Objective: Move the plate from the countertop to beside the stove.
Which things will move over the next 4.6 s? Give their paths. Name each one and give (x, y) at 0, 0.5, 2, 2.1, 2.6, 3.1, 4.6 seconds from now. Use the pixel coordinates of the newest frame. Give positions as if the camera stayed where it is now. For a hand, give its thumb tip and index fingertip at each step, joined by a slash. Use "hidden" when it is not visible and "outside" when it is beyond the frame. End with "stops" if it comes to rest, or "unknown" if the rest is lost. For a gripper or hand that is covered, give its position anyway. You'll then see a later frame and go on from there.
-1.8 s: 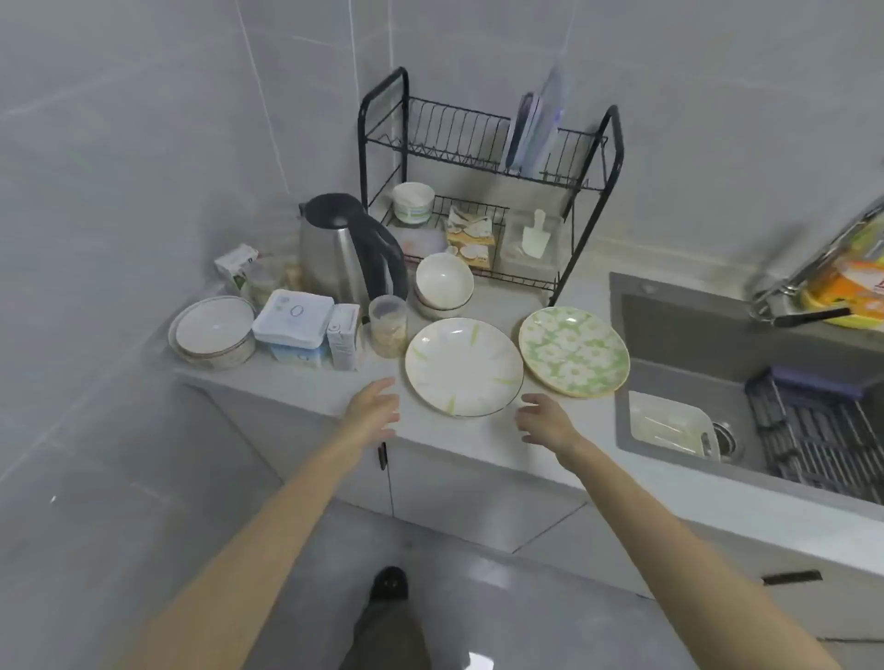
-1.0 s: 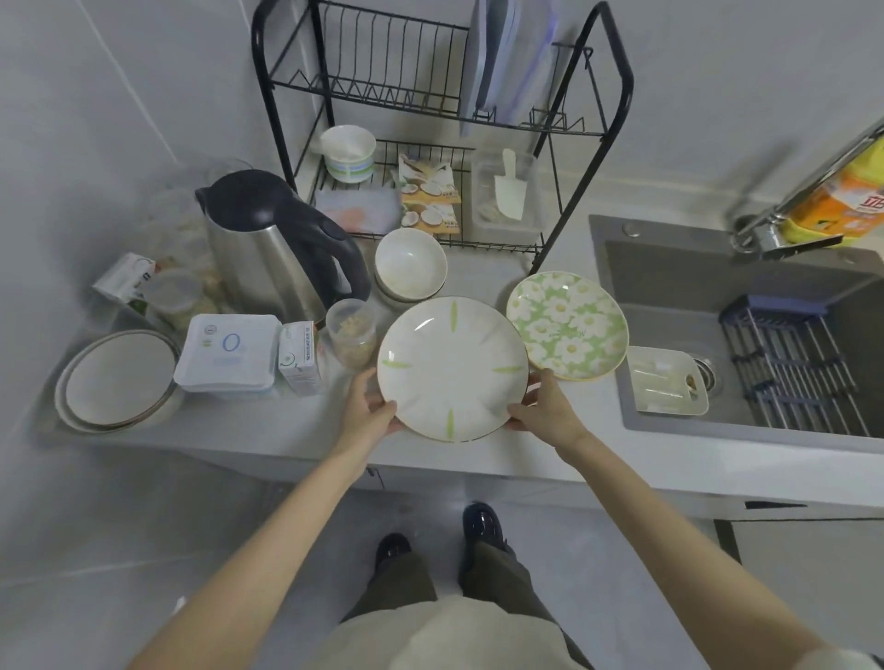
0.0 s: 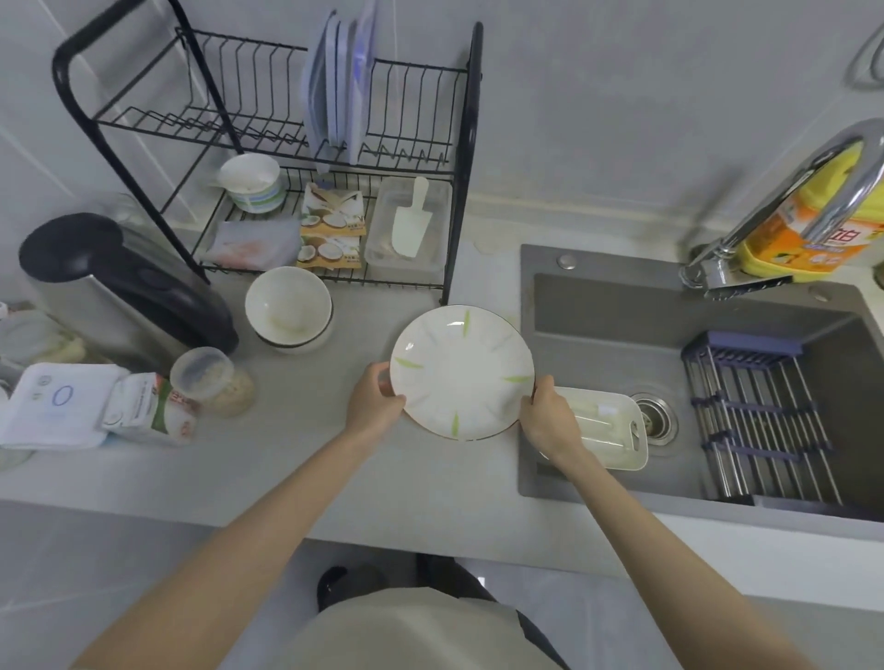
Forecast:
white plate with green streaks: (461, 373) (466, 373) (609, 597) outside outside hidden hidden
left hand: (400, 398)/(395, 368) (406, 395)/(396, 365) (513, 518)/(537, 483) (551, 582)/(581, 543) outside unknown
right hand: (532, 399)/(533, 401) (534, 396)/(541, 398) outside/(708, 662) outside outside unknown

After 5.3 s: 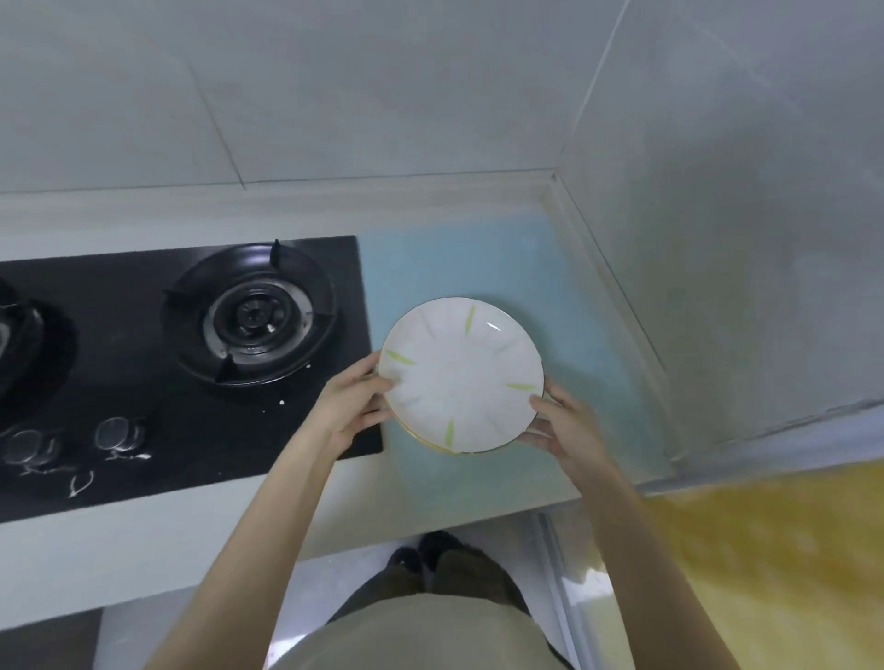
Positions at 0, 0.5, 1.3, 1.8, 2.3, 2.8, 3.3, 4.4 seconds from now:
white plate with green streaks: (461, 374) (334, 377) (214, 514) (227, 498) (235, 500) (313, 465) (434, 388) (427, 273)
light blue mat: (532, 318) (532, 318) (532, 318) (532, 318) (503, 345) (520, 322) (563, 333) (562, 317)
left hand: (394, 387)/(404, 350) (271, 429)/(261, 388) (156, 582)/(142, 537) (175, 563)/(163, 526) (206, 563)/(187, 521) (273, 519)/(244, 480) (394, 429)/(385, 395) (395, 314)/(387, 278)
right hand: (529, 403)/(520, 373) (415, 360)/(396, 336) (308, 474)/(296, 442) (321, 454)/(317, 438) (401, 484)/(422, 429) (521, 403)/(513, 385) (609, 377)/(601, 346) (476, 307)/(470, 295)

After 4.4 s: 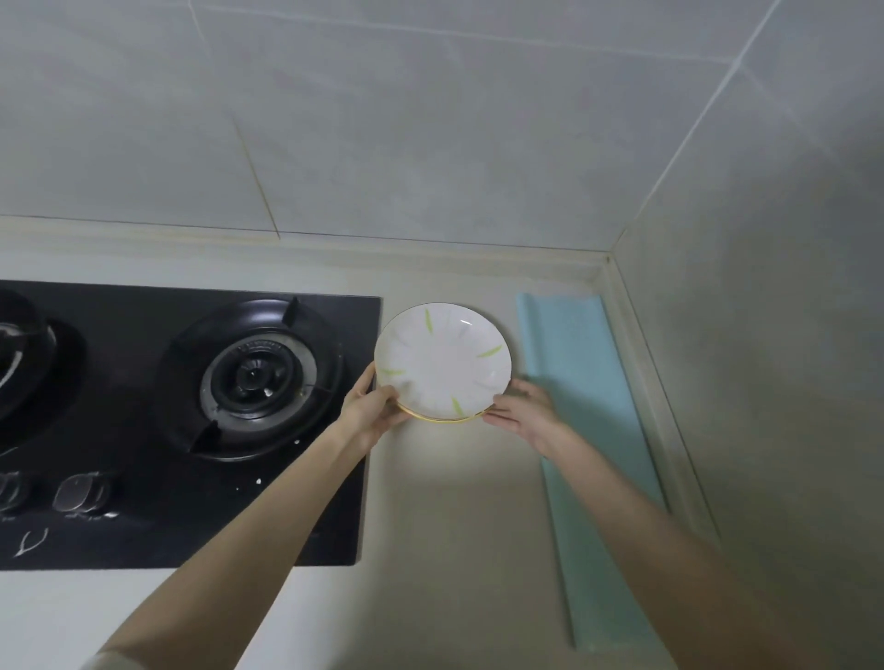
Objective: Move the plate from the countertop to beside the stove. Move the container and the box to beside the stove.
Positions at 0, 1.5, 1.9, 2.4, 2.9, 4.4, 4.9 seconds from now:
white plate with green streaks: (442, 361) (442, 315) stops
light blue mat: (594, 435) (597, 426) (626, 453) (613, 436) stops
left hand: (400, 400)/(397, 359) (483, 438)/(470, 420) (560, 459)/(557, 436) (478, 534)/(461, 493) outside unknown
right hand: (494, 403)/(490, 386) (581, 460)/(583, 458) (667, 492)/(673, 453) (554, 496)/(537, 459) outside unknown

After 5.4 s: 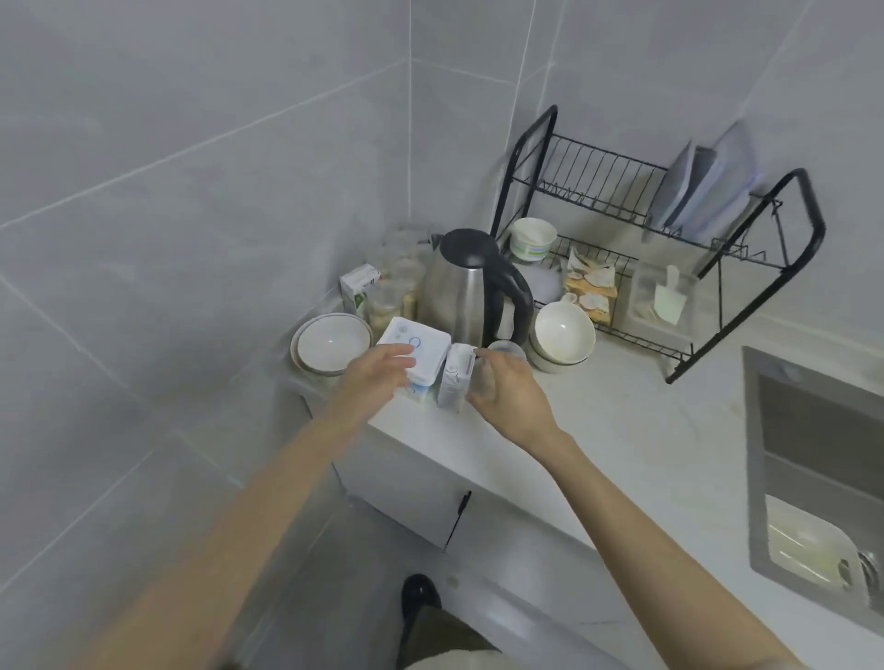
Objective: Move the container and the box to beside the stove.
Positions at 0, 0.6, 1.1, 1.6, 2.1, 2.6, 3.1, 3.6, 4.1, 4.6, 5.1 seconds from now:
white and blue lidded container: (417, 352) (421, 361) (431, 361) (522, 440) outside hidden hidden hidden hidden hidden hidden
small white carton box: (456, 376) (454, 369) (462, 373) (557, 465) outside hidden hidden hidden hidden hidden hidden
left hand: (404, 370)/(417, 350) (404, 383)/(442, 325) (408, 381)/(448, 325) (482, 459)/(558, 405) outside unknown
right hand: (467, 394)/(475, 355) (450, 377)/(459, 352) (452, 388)/(459, 344) (526, 472)/(572, 436) outside unknown

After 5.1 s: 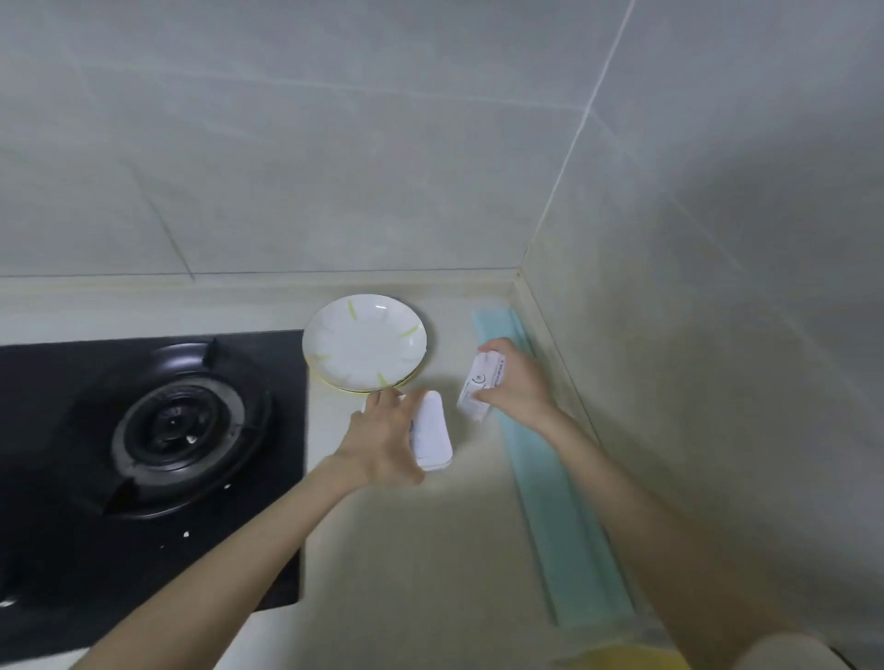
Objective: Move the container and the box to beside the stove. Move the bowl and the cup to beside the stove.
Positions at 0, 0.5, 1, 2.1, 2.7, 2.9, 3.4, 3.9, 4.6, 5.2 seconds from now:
white and blue lidded container: (425, 432) (405, 447) (400, 441) (453, 372) (449, 337) (452, 334) (451, 327) (451, 327) hidden hidden
small white carton box: (481, 383) (442, 307) (431, 294) (434, 288) (434, 288) (434, 288) (434, 288) hidden hidden hidden
left hand: (419, 473)/(424, 393) (415, 465)/(410, 385) (424, 461)/(397, 379) (445, 385)/(439, 372) (432, 340)/(426, 314) (419, 335)/(416, 312) (243, 470)/(230, 430) unknown
right hand: (471, 398)/(478, 355) (442, 311)/(438, 280) (439, 299)/(428, 278) (491, 365)/(491, 377) (490, 334)/(472, 325) (492, 316)/(485, 299) (340, 394)/(314, 373) outside unknown

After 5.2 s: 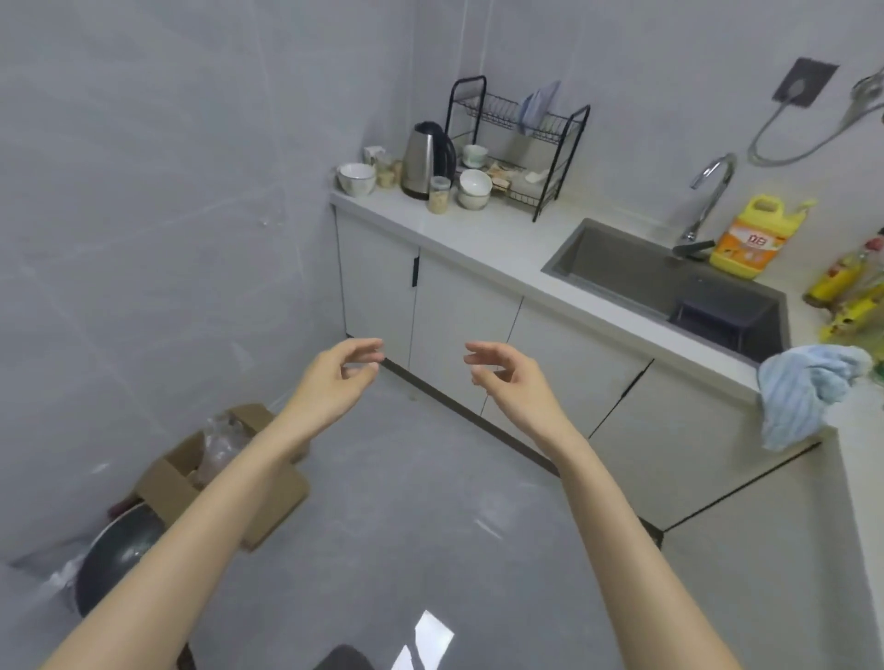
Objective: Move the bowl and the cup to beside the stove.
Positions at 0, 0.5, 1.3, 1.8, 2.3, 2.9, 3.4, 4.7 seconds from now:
clear plastic cup with food: (438, 195) (438, 195) (440, 183) (424, 200) (392, 191) (390, 194) (392, 196) (587, 300)
stacked white bowls with red rim: (356, 178) (356, 178) (356, 178) (356, 178) (358, 178) (359, 189) (362, 188) (565, 280)
left hand: (374, 365)/(385, 343) (356, 203)/(363, 192) (412, 159)/(416, 155) (394, 165)/(396, 162) (349, 164)/(343, 165) (352, 176)/(346, 178) (350, 178)/(349, 176) (537, 257)/(545, 255)
right hand: (479, 369)/(465, 346) (429, 212)/(424, 202) (440, 175)/(441, 164) (422, 183)/(427, 175) (388, 178)/(389, 165) (379, 182)/(384, 173) (384, 179)/(392, 174) (567, 273)/(599, 258)

